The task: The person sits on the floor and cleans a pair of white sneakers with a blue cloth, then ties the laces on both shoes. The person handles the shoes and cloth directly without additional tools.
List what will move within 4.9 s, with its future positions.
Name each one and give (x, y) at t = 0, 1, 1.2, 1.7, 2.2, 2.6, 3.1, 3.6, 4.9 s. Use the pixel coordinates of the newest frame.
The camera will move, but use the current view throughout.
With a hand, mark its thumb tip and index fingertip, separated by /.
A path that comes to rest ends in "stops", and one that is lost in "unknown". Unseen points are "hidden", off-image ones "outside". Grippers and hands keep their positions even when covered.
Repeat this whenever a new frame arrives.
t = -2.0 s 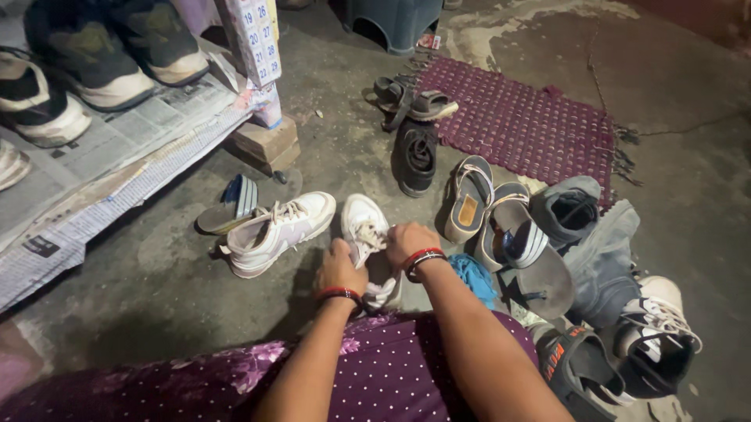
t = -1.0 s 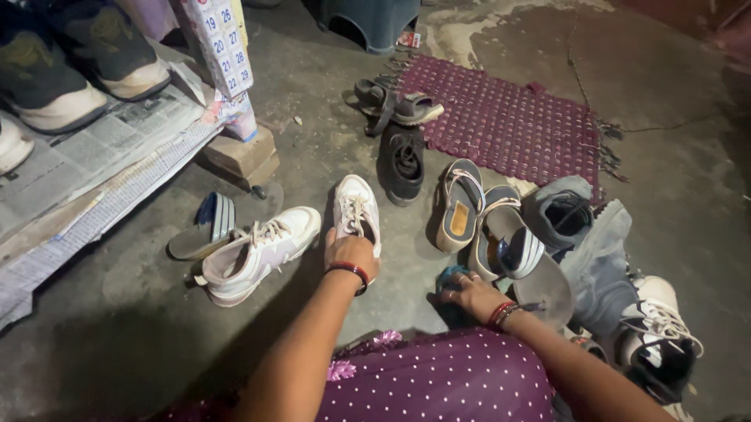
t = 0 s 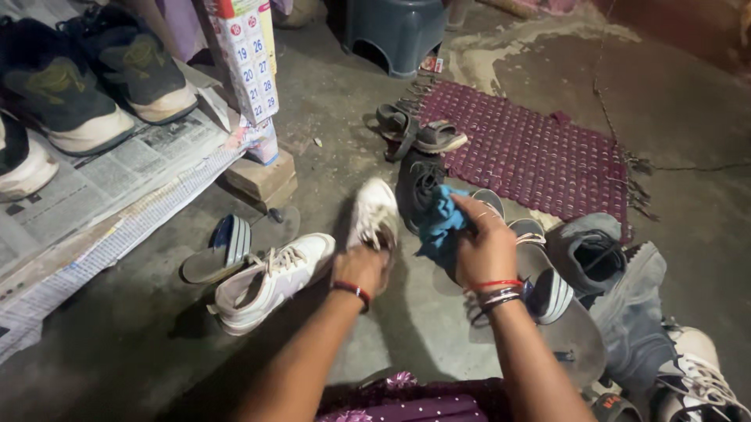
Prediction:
white sneaker: (373, 225) (325, 179) stops
white sneaker: (272, 281) (270, 282) (310, 308) (348, 311) (349, 310) (355, 303) (356, 297) stops
blue cloth: (442, 223) (459, 291) (478, 319) (477, 354) (422, 349) stops
left hand: (381, 270)/(383, 262) (243, 325)/(243, 304) (302, 368)/(313, 338) (333, 332)/(333, 320) (347, 329)/(330, 298) (304, 278)/(294, 259) (269, 265)/(284, 249) (230, 270)/(236, 258) (334, 304)/(325, 295)
right hand: (469, 230)/(456, 195) (454, 258)/(464, 236) (470, 273)/(482, 245) (464, 296)/(471, 272) (353, 309)/(358, 296) (380, 260)/(380, 261) (474, 209)/(467, 206) (490, 199)/(505, 188) (379, 314)/(398, 315)

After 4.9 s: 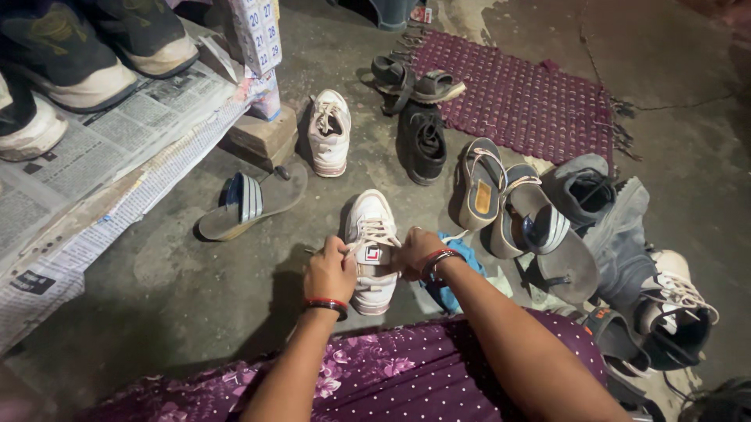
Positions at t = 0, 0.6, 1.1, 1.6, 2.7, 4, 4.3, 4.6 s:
left hand: (350, 256)/(341, 248) (362, 264)/(349, 253) (360, 260)/(350, 255) (357, 254)/(348, 248) (348, 256)/(344, 247) (359, 246)/(371, 229) (372, 241)/(370, 232) (348, 223)/(340, 219)
right hand: (393, 264)/(409, 264) (375, 242)/(378, 235) (384, 246)/(376, 237) (382, 261)/(366, 247) (367, 261)/(371, 268) (380, 266)/(407, 277) (384, 250)/(399, 249) (390, 248)/(399, 244)

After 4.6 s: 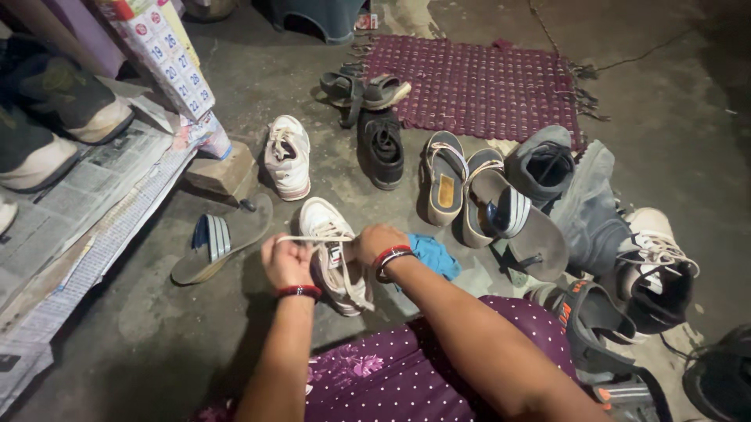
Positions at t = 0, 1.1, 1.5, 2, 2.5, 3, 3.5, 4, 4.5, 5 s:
left hand: (307, 236)/(298, 233) (343, 260)/(344, 260) (256, 252)/(204, 246) (330, 282)/(316, 252) (337, 268)/(336, 242) (338, 272)/(336, 267) (314, 263)/(323, 264) (323, 262)/(330, 267) (310, 256)/(319, 260) (243, 240)/(258, 243)
right hand: (353, 252)/(364, 246) (353, 249)/(370, 256) (363, 254)/(375, 257) (341, 236)/(335, 231) (356, 262)/(362, 245) (359, 258)/(373, 251) (359, 252)/(371, 243) (356, 243)/(370, 237) (356, 236)/(368, 231) (347, 246)/(352, 225)

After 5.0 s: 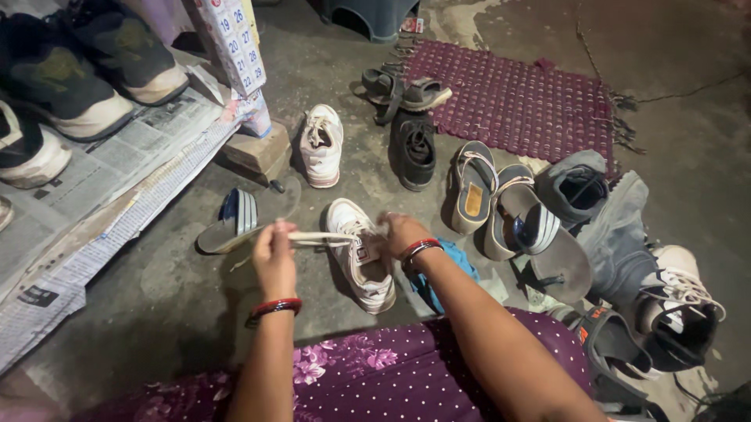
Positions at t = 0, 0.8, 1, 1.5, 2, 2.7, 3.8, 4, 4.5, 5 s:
white sneaker: (360, 254) (363, 259) (362, 259) (358, 267) (366, 269) (359, 255) (354, 259) (356, 257) (359, 259) (362, 267)
left hand: (281, 223)/(293, 227) (367, 266)/(340, 240) (354, 263)/(335, 240) (340, 260)/(323, 239) (340, 258)/(323, 236) (340, 256)/(327, 232) (340, 249)/(329, 248) (331, 250)/(323, 255) (354, 268)/(352, 248) (358, 257)/(358, 248)
right hand: (375, 243)/(383, 222) (443, 190)/(444, 196) (415, 195)/(417, 188) (358, 253)/(357, 249) (348, 256)/(351, 255) (418, 185)/(417, 180) (376, 252)/(387, 241) (382, 239)/(398, 235) (373, 256)/(387, 235) (370, 261)/(385, 237)

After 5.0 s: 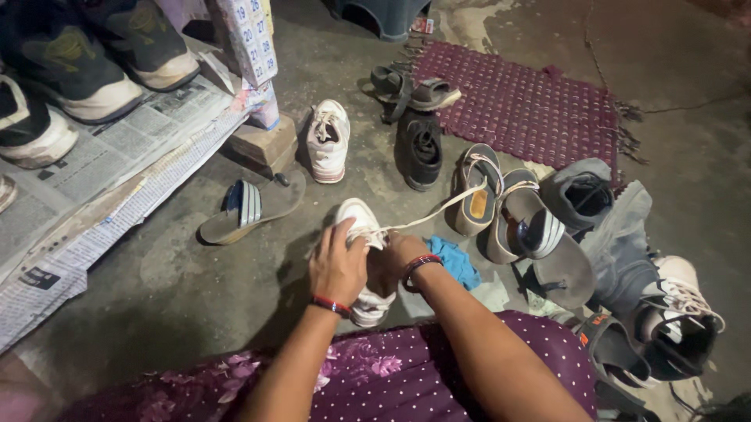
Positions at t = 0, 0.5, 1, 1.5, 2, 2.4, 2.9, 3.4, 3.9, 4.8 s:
white sneaker: (327, 141) (327, 141) (327, 141) (327, 141) (327, 141) (327, 141) (327, 141) (327, 141) (327, 141) (336, 127)
white sneaker: (365, 260) (364, 254) (357, 258) (352, 188) (345, 196) (340, 211) (349, 201) (387, 209) (352, 182) (387, 234)
left hand: (363, 249)/(363, 241) (350, 247)/(337, 244) (354, 262)/(339, 232) (338, 231)/(337, 219) (325, 236)/(325, 226) (326, 241)/(319, 235) (336, 247)/(328, 232) (340, 214)/(306, 172) (345, 221)/(323, 196) (339, 173)/(329, 165)
right hand: (373, 255)/(389, 231) (388, 232)/(395, 225) (369, 269)/(386, 269) (386, 225)/(393, 208) (382, 228)/(386, 200) (381, 249)/(382, 212) (374, 250)/(383, 221) (378, 222)/(377, 197) (386, 218)/(386, 204) (402, 199)/(412, 186)

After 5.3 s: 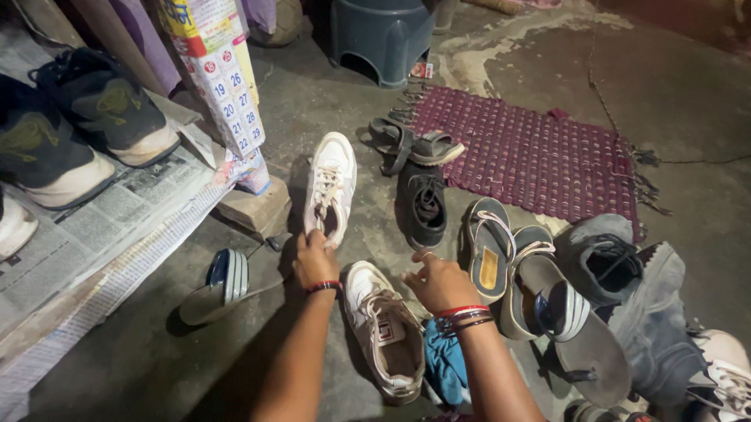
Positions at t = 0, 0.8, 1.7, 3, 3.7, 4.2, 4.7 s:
white sneaker: (330, 191) (323, 213) stops
white sneaker: (383, 329) (357, 346) (344, 388) (359, 372) (383, 348) (385, 342) (391, 348)
left hand: (331, 246)/(322, 238) (358, 375)/(354, 340) (333, 343)/(343, 338) (365, 377)/(364, 372) (387, 336)/(385, 335) (386, 334)/(381, 333) (390, 341)/(388, 341)
right hand: (404, 278)/(416, 260) (380, 337)/(386, 328) (358, 347)/(356, 325) (378, 344)/(356, 324) (409, 327)/(414, 322) (417, 324)/(418, 320) (414, 318)/(420, 318)

